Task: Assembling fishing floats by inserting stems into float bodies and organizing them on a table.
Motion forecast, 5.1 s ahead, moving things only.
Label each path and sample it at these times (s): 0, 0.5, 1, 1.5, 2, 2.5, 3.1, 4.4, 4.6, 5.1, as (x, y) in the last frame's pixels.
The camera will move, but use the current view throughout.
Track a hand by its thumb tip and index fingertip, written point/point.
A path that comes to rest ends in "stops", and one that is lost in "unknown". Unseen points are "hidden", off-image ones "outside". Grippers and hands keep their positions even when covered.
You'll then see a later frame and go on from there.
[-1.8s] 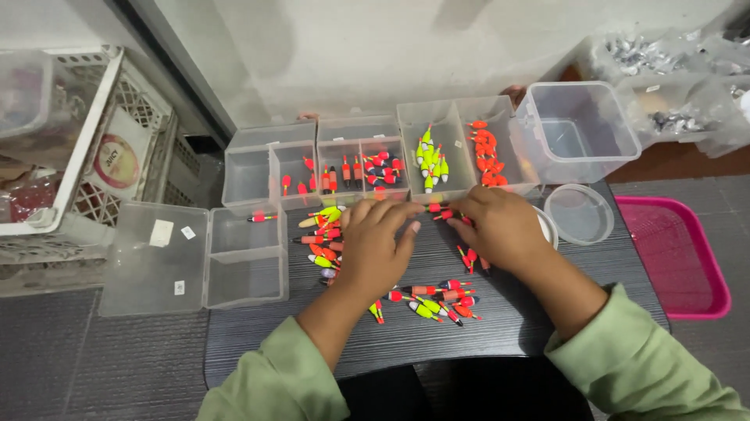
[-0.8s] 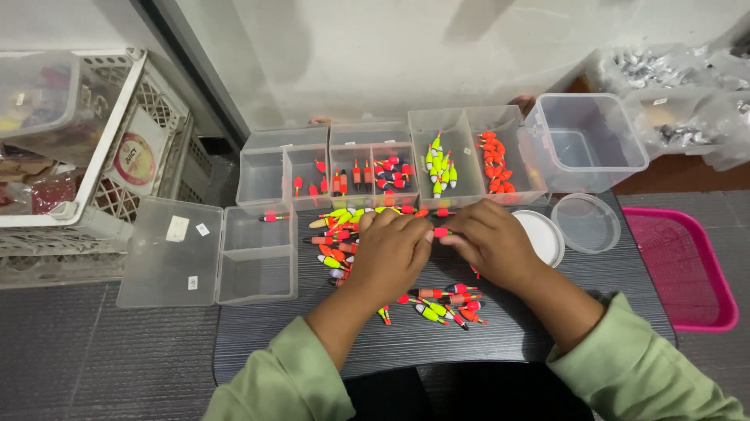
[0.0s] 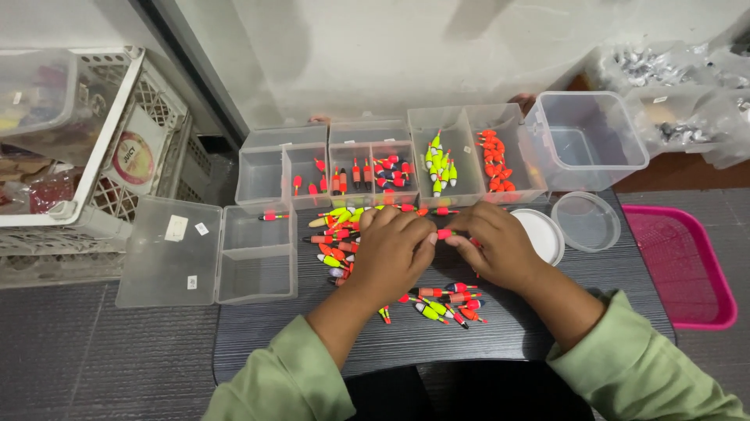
red and black float: (443, 234) (444, 235) (442, 233) (445, 233) (441, 230) (323, 168) hidden hidden hidden hidden
red and black float: (442, 212) (442, 212) (442, 212) (442, 212) (442, 212) (442, 212) (444, 229) stops
left hand: (434, 237)/(433, 235) (436, 236)/(434, 231) (433, 233)/(433, 229) (435, 234)/(435, 230) (433, 232)/(432, 227) (325, 185)/(312, 179) (441, 243)/(432, 221) (439, 235)/(436, 223) stops
right hand: (448, 238)/(449, 225) (447, 241)/(448, 225) (446, 240)/(449, 220) (448, 239)/(449, 221) (446, 239)/(449, 219) (454, 222)/(455, 208) (445, 237)/(444, 219) (450, 232)/(450, 218) stops

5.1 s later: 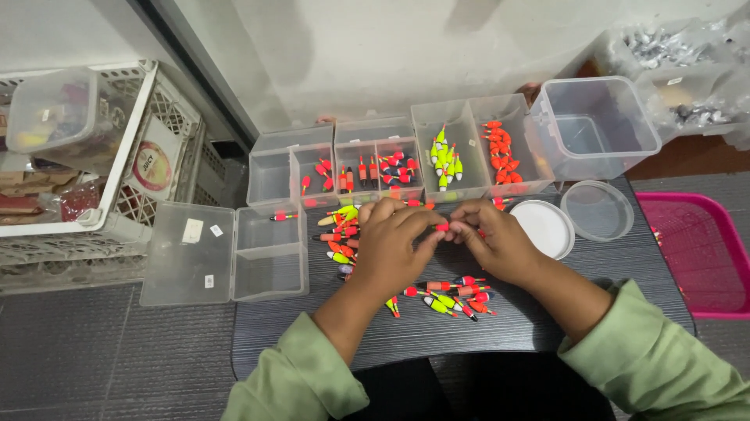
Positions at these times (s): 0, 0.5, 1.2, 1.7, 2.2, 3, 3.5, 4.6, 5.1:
red and black float: (443, 228) (441, 227) (322, 166) hidden hidden hidden hidden hidden hidden
salmon float with orange band: (437, 285) (437, 285) (436, 284) (438, 248) (434, 224) (436, 225) stops
yellow float with white tip: (436, 305) (436, 305) (436, 305) (429, 323) (425, 331) stops
left hand: (444, 235)/(442, 220) (443, 235)/(442, 219) (327, 181)/(308, 158) (426, 234)/(424, 217) (428, 228)/(421, 221) (432, 234)/(431, 221) (433, 228)/(432, 220) (437, 234)/(436, 218) (440, 235)/(438, 216)
right hand: (452, 226)/(454, 217) (453, 228)/(453, 218) (435, 278)/(439, 260) (439, 256)/(442, 244) (447, 231)/(447, 220) (452, 229)/(447, 224) (455, 227)/(451, 226) stops

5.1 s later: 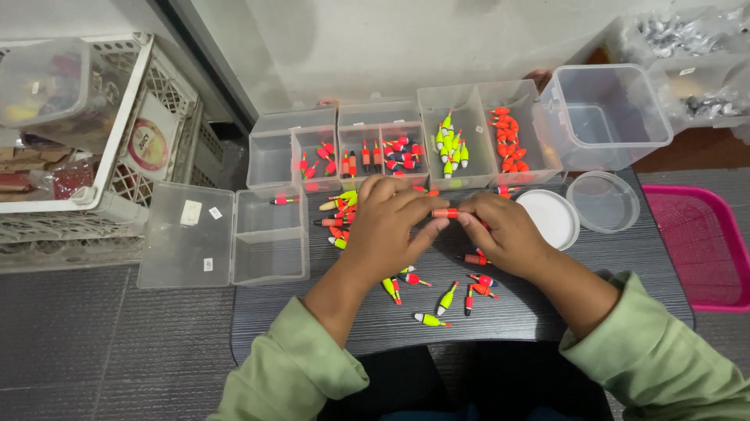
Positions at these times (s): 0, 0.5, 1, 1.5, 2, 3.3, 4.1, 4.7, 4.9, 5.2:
salmon float with orange band: (446, 213) (448, 213) (448, 211) (396, 176) hidden hidden hidden hidden hidden hidden
salmon float with orange band: (475, 260) (475, 260) (475, 260) (475, 260) (473, 256) (450, 210) stops
left hand: (446, 223)/(445, 205) (442, 221)/(443, 204) (445, 222)/(444, 202) (399, 185)/(394, 168) (406, 188)/(404, 164) (439, 214)/(437, 204) stops
right hand: (464, 216)/(458, 213) (467, 214)/(457, 208) (467, 214)/(458, 210) (467, 216)/(468, 204) (468, 266)/(473, 249) (464, 215)/(463, 212) stops

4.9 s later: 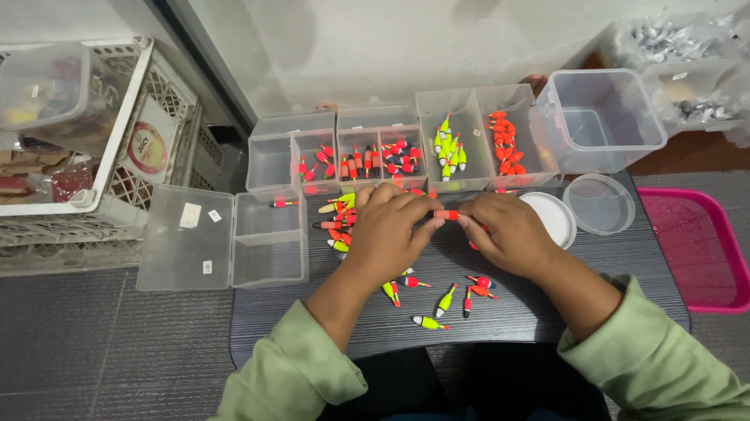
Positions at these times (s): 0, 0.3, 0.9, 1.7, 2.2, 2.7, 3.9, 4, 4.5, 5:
salmon float with orange band: (446, 214) (446, 215) (446, 216) (445, 215) (359, 158) hidden hidden hidden hidden hidden
yellow float with white tip: (444, 303) (444, 303) (444, 303) (444, 303) (444, 303) (433, 297) (436, 220) stops
round red and navy float: (410, 282) (410, 282) (410, 282) (410, 282) (410, 282) (410, 282) (407, 267) (409, 268) stops
yellow float with white tip: (428, 323) (428, 323) (428, 323) (428, 323) (428, 323) (425, 321) (400, 308) stops
left hand: (441, 222)/(440, 206) (440, 220)/(437, 207) (442, 222)/(440, 208) (439, 224)/(440, 208) (378, 171)/(358, 149) (417, 195)/(419, 177) (440, 229)/(436, 214) (441, 229)/(438, 213) (441, 224)/(437, 208) (437, 224)/(434, 207)
right hand: (461, 219)/(459, 214) (462, 219)/(458, 215) (461, 220)/(459, 216) (459, 218)/(457, 214) (446, 260)/(445, 242) (443, 281)/(443, 271) (449, 225)/(448, 218) (450, 224)/(448, 221) (453, 221)/(452, 220) (455, 218)/(453, 217)

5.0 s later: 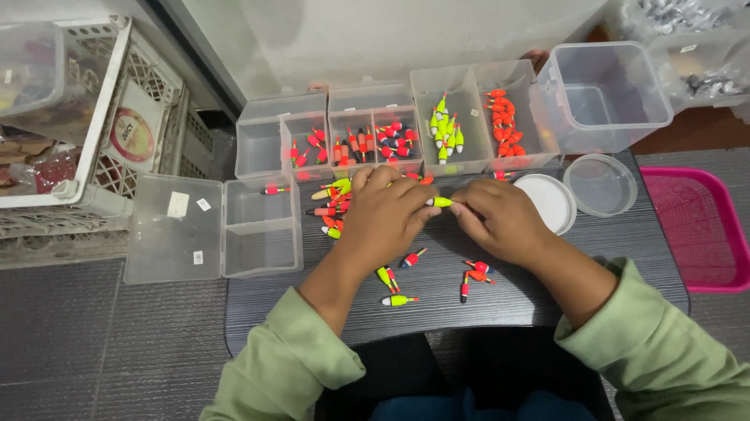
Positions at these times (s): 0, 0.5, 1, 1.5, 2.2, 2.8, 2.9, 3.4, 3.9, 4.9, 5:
yellow float with white tip: (441, 202) (441, 200) (441, 199) (443, 202) (444, 199) (442, 199) (442, 201) (459, 154) stops
round red and navy float: hidden hidden hidden hidden hidden hidden hidden hidden (449, 218) (442, 201) (443, 201)
left hand: (438, 211)/(434, 194) (440, 207)/(436, 190) (439, 207)/(438, 187) (439, 203)/(433, 192) (440, 204)/(435, 187) (443, 208)/(439, 186) (440, 206)/(438, 192) (428, 186)/(419, 147) (442, 211)/(435, 196) (443, 209)/(440, 189) (443, 208)/(440, 191)
right hand: (456, 205)/(454, 204) (456, 205)/(454, 204) (456, 204)/(455, 204) (455, 204)/(457, 205) (456, 205)/(456, 204) (457, 206)/(454, 202) (456, 207)/(453, 204) (485, 172)/(482, 158) (457, 228)/(459, 212) (457, 204)/(452, 201) (456, 205)/(452, 202)

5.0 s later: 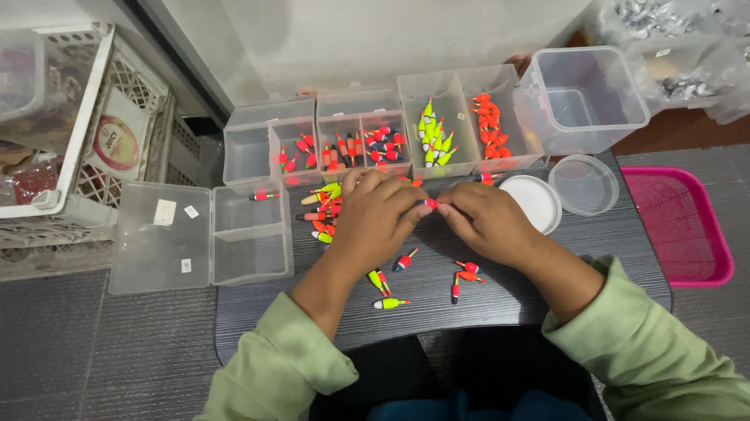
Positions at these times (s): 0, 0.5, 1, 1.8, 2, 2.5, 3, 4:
round red and navy float: (403, 261) (403, 261) (403, 261) (403, 261) (403, 261) (403, 261) (403, 261) (418, 204)
left hand: (430, 210)/(427, 193) (431, 212)/(427, 192) (431, 213)/(429, 192) (429, 208)/(422, 200) (429, 212)/(426, 191) (430, 210)/(427, 194) (427, 210)/(423, 190) (417, 198)/(408, 195)
right hand: (443, 207)/(439, 204) (444, 206)/(440, 205) (443, 207)/(440, 206) (443, 207)/(439, 206) (443, 206)/(441, 206) (443, 208)/(438, 205) (442, 206)/(439, 204) (429, 213)/(431, 205)

